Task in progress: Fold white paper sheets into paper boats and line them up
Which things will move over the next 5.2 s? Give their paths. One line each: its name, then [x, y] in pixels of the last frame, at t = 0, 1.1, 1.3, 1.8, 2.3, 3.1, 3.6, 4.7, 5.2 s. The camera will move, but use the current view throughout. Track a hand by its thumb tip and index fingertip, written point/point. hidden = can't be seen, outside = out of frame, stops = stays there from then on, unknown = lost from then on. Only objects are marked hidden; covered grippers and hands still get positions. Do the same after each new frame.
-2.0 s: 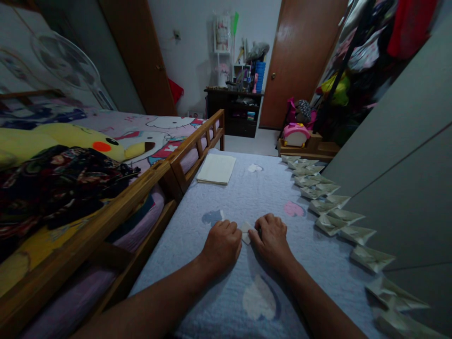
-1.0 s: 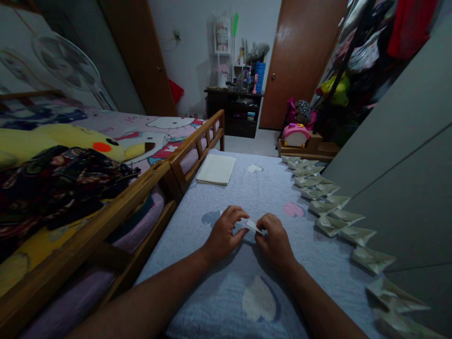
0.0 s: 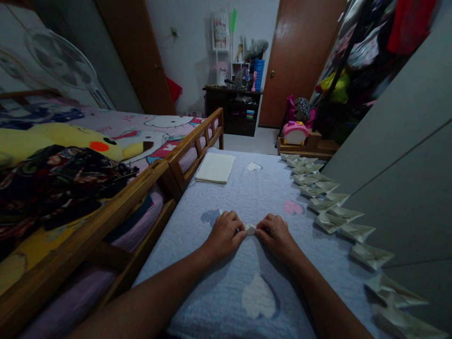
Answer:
left hand: [245, 232]/[244, 236] [245, 228]/[243, 232] [244, 228]/[244, 229] [246, 242]/[252, 234] [242, 243]/[243, 240] [246, 237]/[243, 237] [246, 231]/[246, 231] [246, 230]/[248, 229] [240, 238]/[248, 234]

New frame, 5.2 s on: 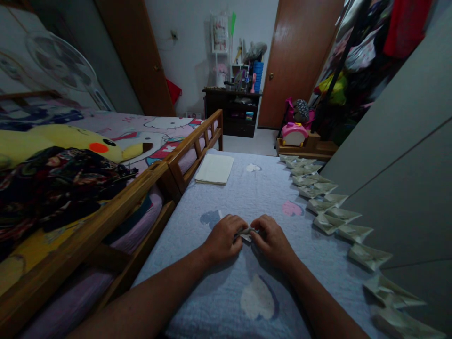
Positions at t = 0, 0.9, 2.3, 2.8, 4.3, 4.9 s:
left hand: [239, 239]/[247, 235] [243, 233]/[247, 236] [241, 234]/[246, 236] [242, 234]/[245, 235] [242, 234]/[251, 231] [243, 230]/[245, 235]

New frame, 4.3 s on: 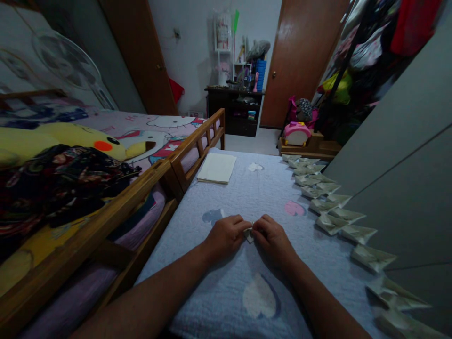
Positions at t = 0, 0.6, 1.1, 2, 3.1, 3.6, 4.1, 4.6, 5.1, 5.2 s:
folded white paper boat: [249, 234] [249, 234] [250, 226] [250, 227] [247, 225] [246, 223] [246, 225] [251, 233] stops
left hand: [244, 233]/[253, 230] [245, 229]/[247, 234] [236, 224]/[245, 225] [251, 231]/[247, 226] [238, 206]/[242, 221] [238, 207]/[240, 218] [247, 218]/[246, 217] [254, 231]/[256, 223] [254, 237]/[256, 221] [255, 238]/[256, 220]

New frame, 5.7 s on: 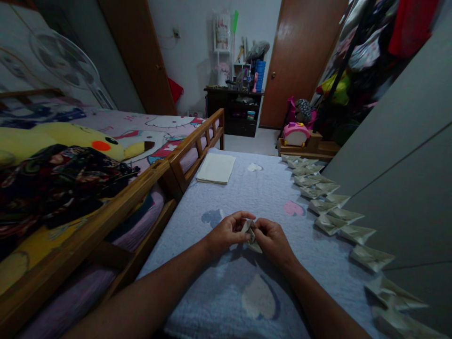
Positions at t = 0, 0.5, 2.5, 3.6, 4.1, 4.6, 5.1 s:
left hand: [253, 239]/[255, 219] [255, 233]/[253, 222] [248, 234]/[254, 217] [248, 233]/[253, 218] [252, 244]/[255, 217] [253, 243]/[254, 215] [252, 248]/[257, 218]

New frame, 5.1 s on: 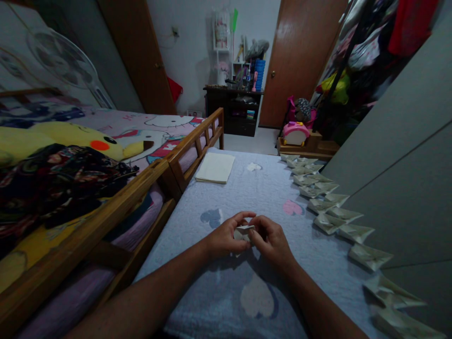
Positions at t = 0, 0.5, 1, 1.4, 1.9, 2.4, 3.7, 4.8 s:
folded white paper boat: [243, 234] [246, 240] [246, 239] [251, 230] [251, 229] [249, 231] [252, 235] [252, 230]
left hand: [250, 247]/[256, 217] [244, 240]/[254, 216] [250, 241]/[254, 219] [251, 242]/[251, 213] [242, 234]/[248, 235] [239, 232]/[243, 235] [241, 232]/[244, 237] [246, 230]/[245, 224]
right hand: [252, 233]/[249, 230] [256, 233]/[252, 232] [254, 231]/[250, 232] [259, 222]/[257, 229] [257, 230]/[252, 219] [255, 232]/[252, 235] [255, 230]/[252, 223] [255, 229]/[256, 224]

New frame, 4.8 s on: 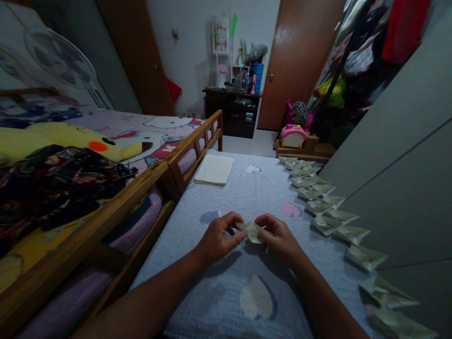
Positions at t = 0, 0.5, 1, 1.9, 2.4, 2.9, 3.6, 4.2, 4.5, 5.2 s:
folded white paper boat: [251, 232] [249, 240] [246, 242] [243, 234] [245, 232] [244, 234] [247, 239] [247, 244] [249, 245] [253, 239]
left hand: [246, 232]/[244, 226] [249, 230]/[248, 227] [247, 237]/[244, 231] [249, 226]/[244, 230] [245, 227]/[241, 231] [243, 228]/[243, 229] [247, 234]/[249, 222] [246, 237]/[249, 226] [243, 228]/[240, 227] [240, 234]/[249, 233]
right hand: [254, 231]/[255, 226] [251, 233]/[250, 231] [251, 228]/[250, 225] [250, 238]/[249, 233] [249, 239]/[247, 234] [249, 237]/[247, 235] [246, 233]/[242, 236] [241, 239]/[243, 241] [250, 231]/[249, 229] [269, 252]/[262, 256]

